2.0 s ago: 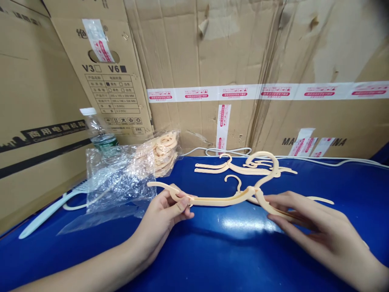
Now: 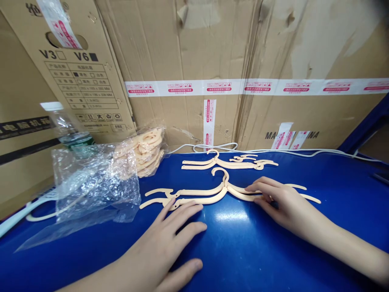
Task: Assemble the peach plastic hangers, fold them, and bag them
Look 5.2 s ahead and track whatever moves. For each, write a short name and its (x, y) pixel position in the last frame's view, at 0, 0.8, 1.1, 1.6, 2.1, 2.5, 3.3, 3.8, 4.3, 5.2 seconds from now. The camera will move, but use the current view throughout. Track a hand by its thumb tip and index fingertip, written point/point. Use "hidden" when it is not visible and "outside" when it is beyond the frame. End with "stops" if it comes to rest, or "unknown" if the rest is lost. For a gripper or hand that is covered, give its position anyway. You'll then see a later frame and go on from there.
left hand: (194, 260)/(208, 231) (175, 202)/(184, 192) (178, 209)/(190, 195) (191, 258)/(216, 244) (192, 258)/(214, 247) (194, 259)/(214, 238) (192, 259)/(214, 239) (192, 259)/(214, 240) (192, 260)/(214, 243) (190, 267)/(213, 248)
right hand: (258, 197)/(245, 194) (257, 197)/(248, 190) (255, 197)/(247, 194) (255, 222)/(244, 224) (256, 210)/(247, 211) (256, 222)/(251, 226) (257, 233)/(247, 234) (256, 230)/(246, 232) (258, 194)/(247, 192) (241, 155)/(230, 158)

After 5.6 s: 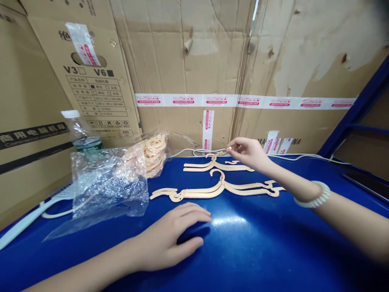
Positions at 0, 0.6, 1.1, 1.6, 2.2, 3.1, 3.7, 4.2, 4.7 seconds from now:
peach plastic folding hanger: (215, 165) (215, 165) (215, 166) (225, 149) (237, 178) (234, 183) (223, 176) (230, 165) (229, 189)
small peach hanger end piece: (219, 152) (181, 198) (174, 193) (161, 185) (166, 179) (166, 183) (159, 183) (166, 191) (168, 199)
left hand: (200, 242)/(215, 223) (196, 199)/(193, 210) (194, 196)/(186, 202) (183, 186)/(180, 190) (181, 182)/(175, 189) (182, 186)/(178, 192) (180, 185)/(172, 191) (203, 220)/(205, 227) (207, 244)/(214, 234)
right hand: (227, 150)/(226, 153) (218, 172)/(217, 174) (231, 171)/(232, 172) (239, 161)/(239, 159) (247, 182)/(242, 179) (247, 184)/(241, 182) (242, 191)/(234, 186) (249, 184)/(247, 185) (250, 199)/(251, 202)

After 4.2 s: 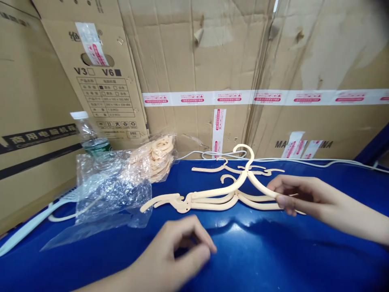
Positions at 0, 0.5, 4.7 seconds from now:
peach plastic folding hanger: (247, 173) (245, 201) (243, 206)
small peach hanger end piece: (170, 202) (172, 210) (178, 248)
small peach hanger end piece: (250, 167) (250, 167) (227, 184)
left hand: (214, 247)/(216, 256) (219, 279)/(227, 264) outside/(260, 290)
right hand: (273, 200)/(269, 199) (273, 216)/(274, 220) (257, 176)/(255, 175)

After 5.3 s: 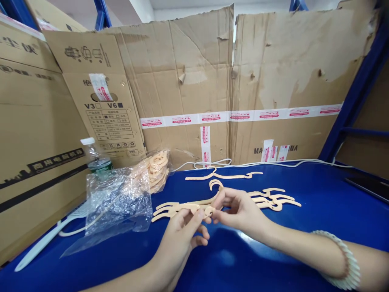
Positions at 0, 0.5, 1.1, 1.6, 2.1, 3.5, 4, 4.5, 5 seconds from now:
peach plastic folding hanger: (213, 174) (214, 174) (225, 165) (234, 191) (231, 195) (222, 206) (221, 191) (227, 179) (229, 202)
small peach hanger end piece: (198, 210) (177, 213) (169, 201) (168, 200) (172, 201) (164, 204) (162, 203) (169, 197) (165, 236)
left hand: (210, 208)/(205, 212) (195, 213)/(190, 220) (188, 206)/(186, 208) (183, 205)/(179, 211) (183, 207)/(180, 211) (181, 210)/(172, 215) (180, 206)/(174, 209) (192, 221)/(190, 231) (205, 259)/(220, 254)
right hand: (210, 213)/(214, 209) (225, 176)/(224, 172) (246, 183)/(246, 181) (250, 197)/(248, 198) (252, 198)/(245, 194) unknown

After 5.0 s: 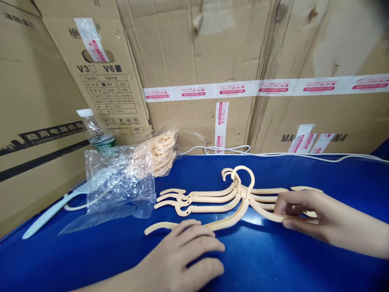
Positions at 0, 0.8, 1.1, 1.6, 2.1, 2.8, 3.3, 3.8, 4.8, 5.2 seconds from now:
peach plastic folding hanger: (237, 190) (237, 190) (237, 190) (234, 177) (229, 166) stops
peach plastic folding hanger: (235, 184) (235, 184) (235, 184) (233, 173) (229, 162) stops
peach plastic folding hanger: (239, 196) (239, 196) (239, 196) (236, 181) (230, 169) stops
peach plastic folding hanger: (248, 199) (242, 202) (241, 200) (236, 186) (230, 171) stops
small peach hanger end piece: (167, 227) (171, 206) (171, 205) hidden hidden hidden hidden hidden hidden hidden
left hand: (218, 282)/(237, 274) (212, 278)/(229, 250) (209, 276)/(224, 244) (212, 246)/(217, 221) (218, 216)/(214, 197) (208, 226)/(213, 212) stops
right hand: (280, 218)/(283, 216) (287, 215)/(286, 218) (275, 214)/(260, 193) (251, 199)/(248, 177) (242, 182)/(240, 164) (260, 190)/(245, 181) (260, 194)/(244, 185) (265, 200)/(247, 185) (271, 194)/(255, 176) (271, 194)/(255, 177)

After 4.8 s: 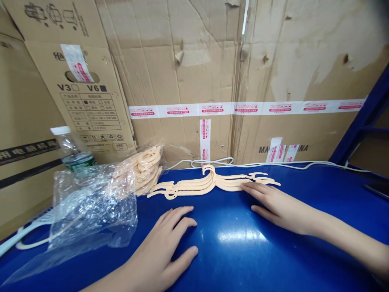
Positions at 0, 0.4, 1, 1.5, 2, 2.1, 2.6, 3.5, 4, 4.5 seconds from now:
peach plastic folding hanger: (215, 183) (215, 183) (215, 183) (217, 185) (220, 181) (223, 177) (222, 177) (212, 186) (211, 184) (210, 183)
left hand: (192, 245)/(198, 229) (192, 245)/(198, 229) (192, 246)/(198, 230) (191, 244)/(198, 230) (192, 238)/(197, 227) (190, 232)/(194, 223) (181, 210)/(171, 188) (184, 209)/(188, 208) (184, 209)/(187, 206) (179, 205)/(182, 207)
right hand: (252, 205)/(238, 188) (252, 205)/(238, 189) (252, 204)/(240, 189) (250, 200)/(241, 195) (254, 196)/(254, 199) (255, 191)/(257, 193) (254, 194)/(249, 192) (268, 188)/(251, 184) (259, 186)/(247, 181) (249, 195)/(244, 185)

